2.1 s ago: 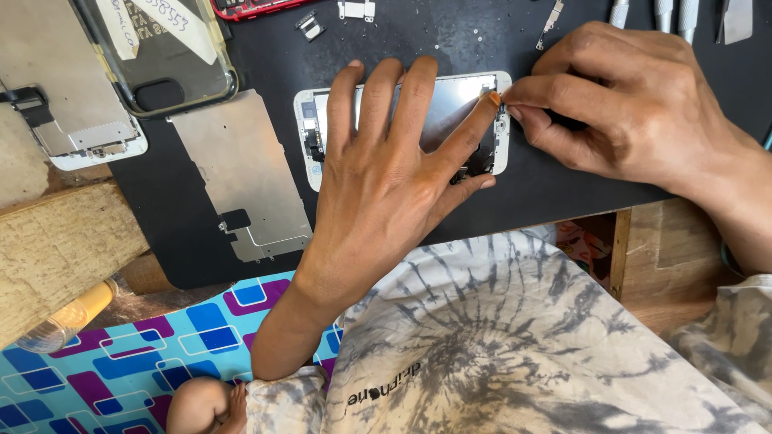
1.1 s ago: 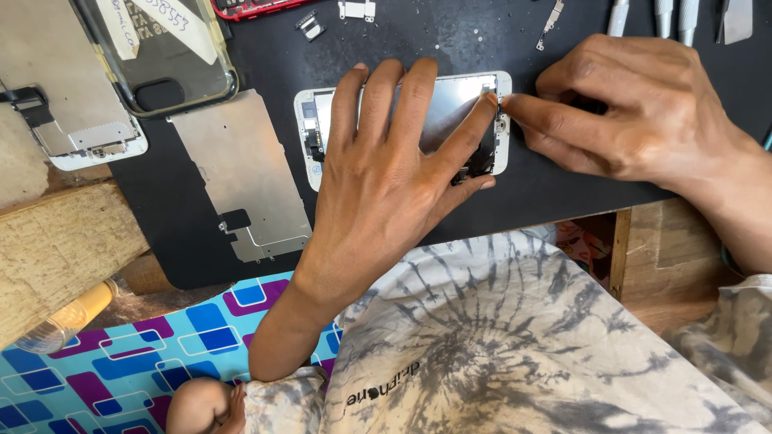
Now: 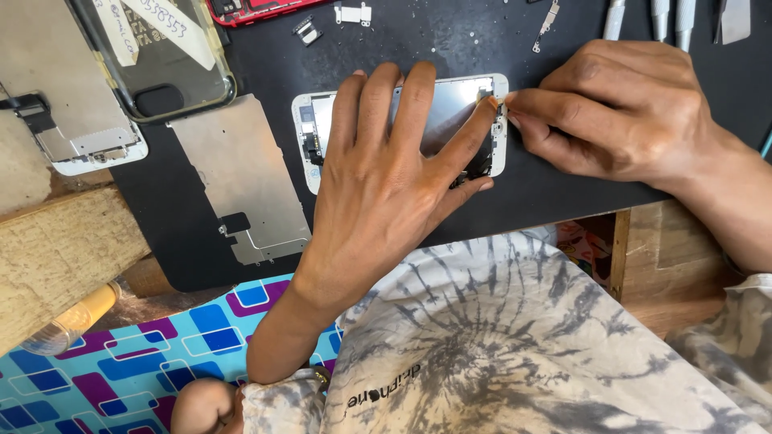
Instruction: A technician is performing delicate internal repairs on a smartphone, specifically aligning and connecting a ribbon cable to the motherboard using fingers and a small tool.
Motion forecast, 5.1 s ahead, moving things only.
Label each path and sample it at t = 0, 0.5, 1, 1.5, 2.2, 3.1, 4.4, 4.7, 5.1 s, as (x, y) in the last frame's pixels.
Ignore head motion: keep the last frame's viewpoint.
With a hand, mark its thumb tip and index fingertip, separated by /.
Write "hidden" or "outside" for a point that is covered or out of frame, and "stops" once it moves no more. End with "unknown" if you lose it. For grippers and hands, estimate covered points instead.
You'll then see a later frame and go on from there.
right hand: (512, 115)/(514, 100) (513, 125)/(510, 104) (515, 133)/(510, 108) (514, 131)/(510, 107) (512, 129)/(508, 105) (515, 130)/(508, 109) (512, 120)/(509, 103) (517, 108)/(513, 99) (513, 111)/(511, 97)

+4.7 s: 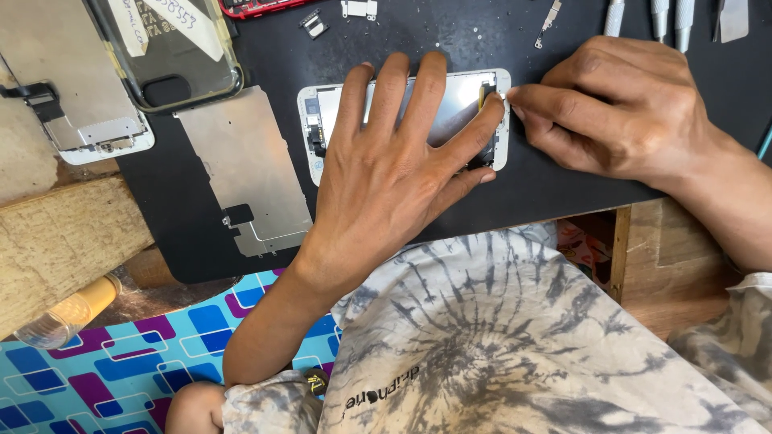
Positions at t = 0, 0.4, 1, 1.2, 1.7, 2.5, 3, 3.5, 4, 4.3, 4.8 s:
right hand: (520, 102)/(516, 93) (516, 104)/(514, 91) (516, 116)/(514, 100) (519, 117)/(516, 95) (515, 113)/(512, 92) (518, 119)/(511, 98) (512, 111)/(513, 97) (521, 109)/(518, 92) (516, 108)/(515, 98) (516, 111)/(513, 99) (513, 118)/(511, 98)

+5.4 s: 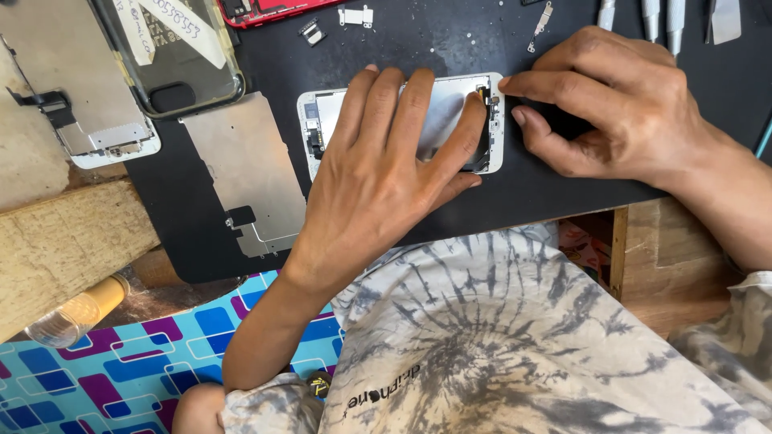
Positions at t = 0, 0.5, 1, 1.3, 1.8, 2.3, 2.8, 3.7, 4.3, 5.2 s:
white-framed smartphone display assembly: (402, 127) (406, 129) (406, 125) (412, 124) (416, 119) (417, 120) (417, 121) (415, 122) stops
left hand: (489, 160)/(474, 96) (504, 163)/(463, 101) (462, 181)/(443, 99) (393, 136)/(385, 122) (416, 152)/(380, 127) (412, 148)/(380, 125) (414, 152)/(377, 125) (408, 136)/(373, 126) (396, 131)/(371, 132) (380, 123)/(373, 134)
right hand: (515, 109)/(510, 84) (506, 112)/(516, 77) (508, 107)/(516, 76) (510, 100)/(513, 75) (510, 101)/(513, 70) (510, 100)/(513, 75) (514, 99)/(509, 77) (517, 81)/(517, 69) (513, 83)/(515, 73) (515, 84)/(515, 75)

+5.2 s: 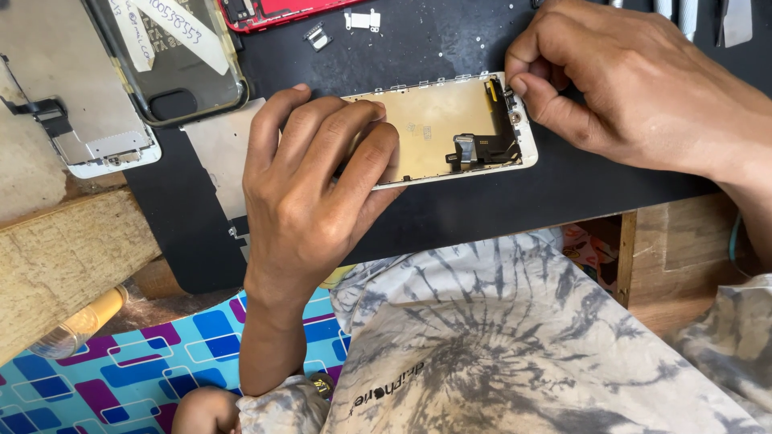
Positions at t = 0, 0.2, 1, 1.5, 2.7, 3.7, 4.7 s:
left hand: (394, 128)/(387, 139) (397, 131)/(384, 141) (387, 128)/(384, 145) (390, 134)/(383, 145) (397, 138)/(383, 145) (414, 157)/(383, 146) (409, 151)/(382, 147)
right hand: (528, 86)/(528, 77) (527, 85)/(523, 75) (523, 93)/(524, 78) (522, 103)/(517, 85) (521, 104)/(522, 79) (523, 98)/(522, 77) (540, 103)/(523, 70)

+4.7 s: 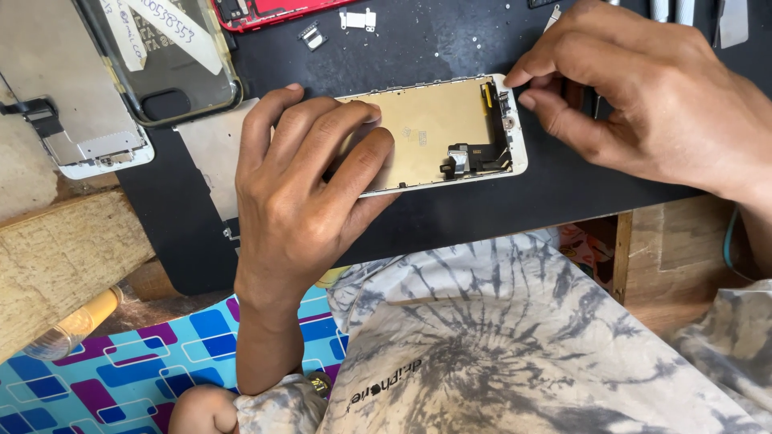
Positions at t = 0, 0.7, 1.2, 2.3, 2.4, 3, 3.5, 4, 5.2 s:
left hand: (408, 151)/(380, 147) (479, 229)/(407, 116) (492, 162)/(501, 91) (523, 157)/(509, 87) (527, 158)/(509, 87) (524, 156)/(506, 86) (527, 163)/(502, 87) (527, 163)/(498, 90) (526, 169)/(516, 90)
right hand: (539, 104)/(522, 70) (529, 127)/(519, 89) (521, 117)/(524, 85) (519, 118)/(531, 82) (523, 116)/(532, 83) (521, 116)/(528, 87) (521, 123)/(525, 86) (518, 129)/(521, 90) (515, 135)/(525, 92)

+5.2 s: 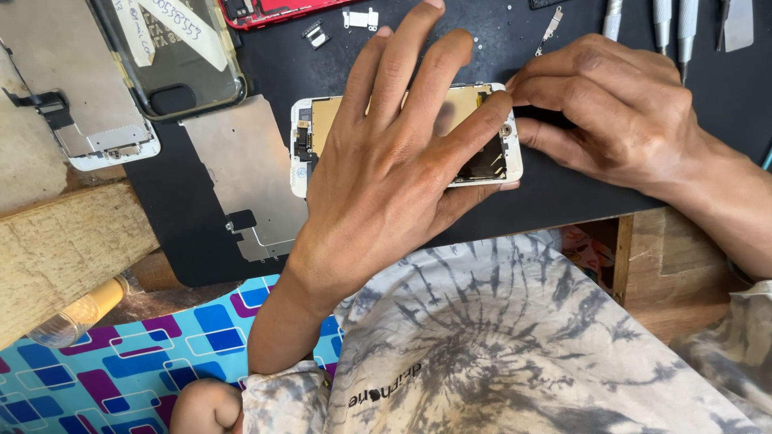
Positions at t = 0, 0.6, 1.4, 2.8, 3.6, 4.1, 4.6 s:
left hand: (521, 170)/(510, 90) (534, 160)/(501, 84) (517, 159)/(497, 89) (518, 167)/(498, 89) (518, 172)/(492, 95) (511, 171)/(488, 94) (511, 170)/(488, 90)
right hand: (510, 135)/(520, 93) (505, 126)/(516, 94) (506, 121)/(515, 87) (506, 124)/(509, 85) (510, 121)/(512, 94) (504, 121)/(509, 92) (521, 117)/(510, 91)

